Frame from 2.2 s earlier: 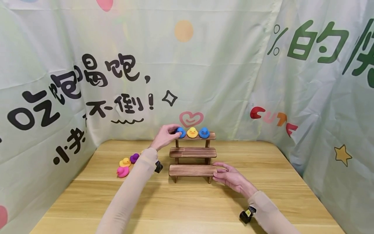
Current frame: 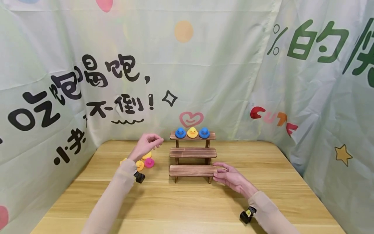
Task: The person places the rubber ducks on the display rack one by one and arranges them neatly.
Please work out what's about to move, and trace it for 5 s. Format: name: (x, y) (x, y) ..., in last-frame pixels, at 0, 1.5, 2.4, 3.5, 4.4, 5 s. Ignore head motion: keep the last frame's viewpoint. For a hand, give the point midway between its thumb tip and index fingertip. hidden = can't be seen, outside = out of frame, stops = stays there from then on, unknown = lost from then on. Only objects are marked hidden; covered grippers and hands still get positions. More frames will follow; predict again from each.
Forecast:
pink rubber duck: (149, 163) (149, 163) (150, 164) (153, 158) (156, 154) (159, 152)
left hand: (166, 141) (153, 160) (155, 165) (157, 159) (160, 156) (163, 153)

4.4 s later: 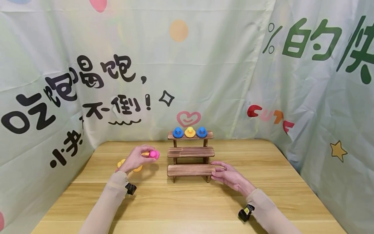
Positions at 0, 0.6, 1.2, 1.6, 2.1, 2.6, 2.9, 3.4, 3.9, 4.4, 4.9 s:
pink rubber duck: (154, 155) (157, 152) (164, 152) (168, 150) (176, 150) (182, 150) (185, 150) (191, 149) (195, 149) (200, 149) (201, 149)
left hand: (158, 156) (161, 153) (168, 152) (172, 150) (180, 150) (186, 150) (190, 150) (197, 150) (202, 149) (207, 149) (209, 149)

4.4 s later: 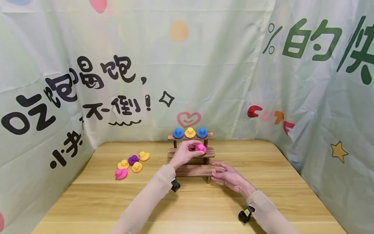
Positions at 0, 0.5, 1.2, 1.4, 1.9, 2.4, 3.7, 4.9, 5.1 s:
left hand: (207, 150) (209, 150) (209, 150) (209, 150) (209, 150) (206, 149) (173, 145) (147, 157) (142, 159)

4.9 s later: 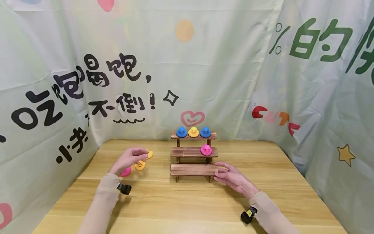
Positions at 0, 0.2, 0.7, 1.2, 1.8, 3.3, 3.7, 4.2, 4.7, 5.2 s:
yellow rubber duck: (140, 165) (140, 165) (140, 165) (141, 165) (142, 166) (150, 161) (155, 157) (161, 154) (166, 152) (172, 151)
left hand: (150, 155) (146, 156) (143, 162) (143, 165) (145, 167) (153, 162) (158, 158) (164, 154) (169, 152) (175, 150)

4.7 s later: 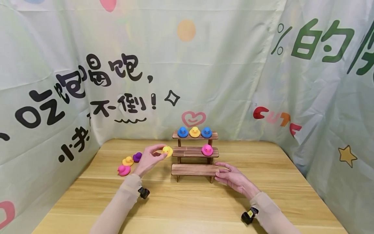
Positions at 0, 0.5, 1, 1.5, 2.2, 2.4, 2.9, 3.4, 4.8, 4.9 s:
yellow rubber duck: (167, 151) (173, 151) (178, 150) (184, 149) (191, 149) (193, 149) stops
left hand: (170, 151) (176, 150) (182, 150) (188, 148) (195, 148) (197, 149) stops

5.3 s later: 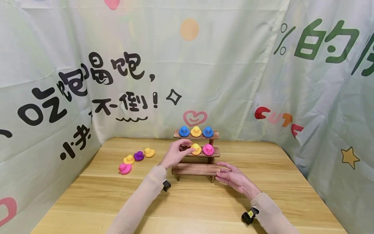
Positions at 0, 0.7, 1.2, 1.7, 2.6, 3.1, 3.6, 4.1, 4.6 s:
left hand: (196, 147) (179, 148) (167, 153) (156, 157) (137, 158) (127, 164) (126, 169) (127, 172) (128, 173)

